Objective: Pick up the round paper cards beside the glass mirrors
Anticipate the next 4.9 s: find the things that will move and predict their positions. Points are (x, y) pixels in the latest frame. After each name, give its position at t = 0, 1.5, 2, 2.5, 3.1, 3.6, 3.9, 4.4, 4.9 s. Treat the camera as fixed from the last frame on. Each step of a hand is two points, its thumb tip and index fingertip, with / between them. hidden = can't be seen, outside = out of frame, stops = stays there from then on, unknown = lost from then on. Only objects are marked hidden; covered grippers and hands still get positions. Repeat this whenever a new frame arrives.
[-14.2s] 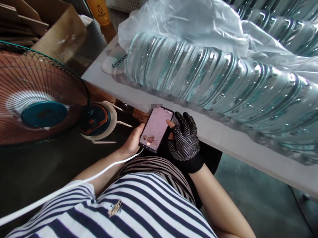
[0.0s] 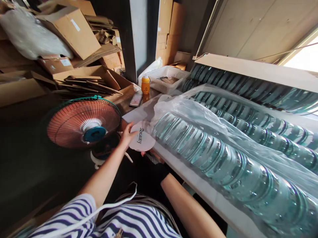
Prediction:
stack of round white paper cards: (142, 138) (144, 131) (191, 162) (232, 189) (230, 188) (296, 202) outside outside outside
right hand: (142, 149)/(140, 148) (147, 140)/(147, 133) (194, 173)/(195, 170) (249, 222)/(230, 203) (269, 215)/(257, 191) unknown

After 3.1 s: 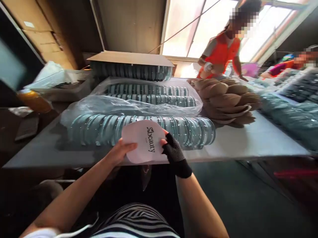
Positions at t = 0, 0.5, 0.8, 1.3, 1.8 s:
stack of round white paper cards: (144, 141) (167, 123) (210, 99) (209, 108) (208, 109)
left hand: (140, 144)/(140, 137) (166, 126)/(162, 121) (202, 102)/(201, 100) (204, 108)/(204, 106) (204, 109)/(203, 107)

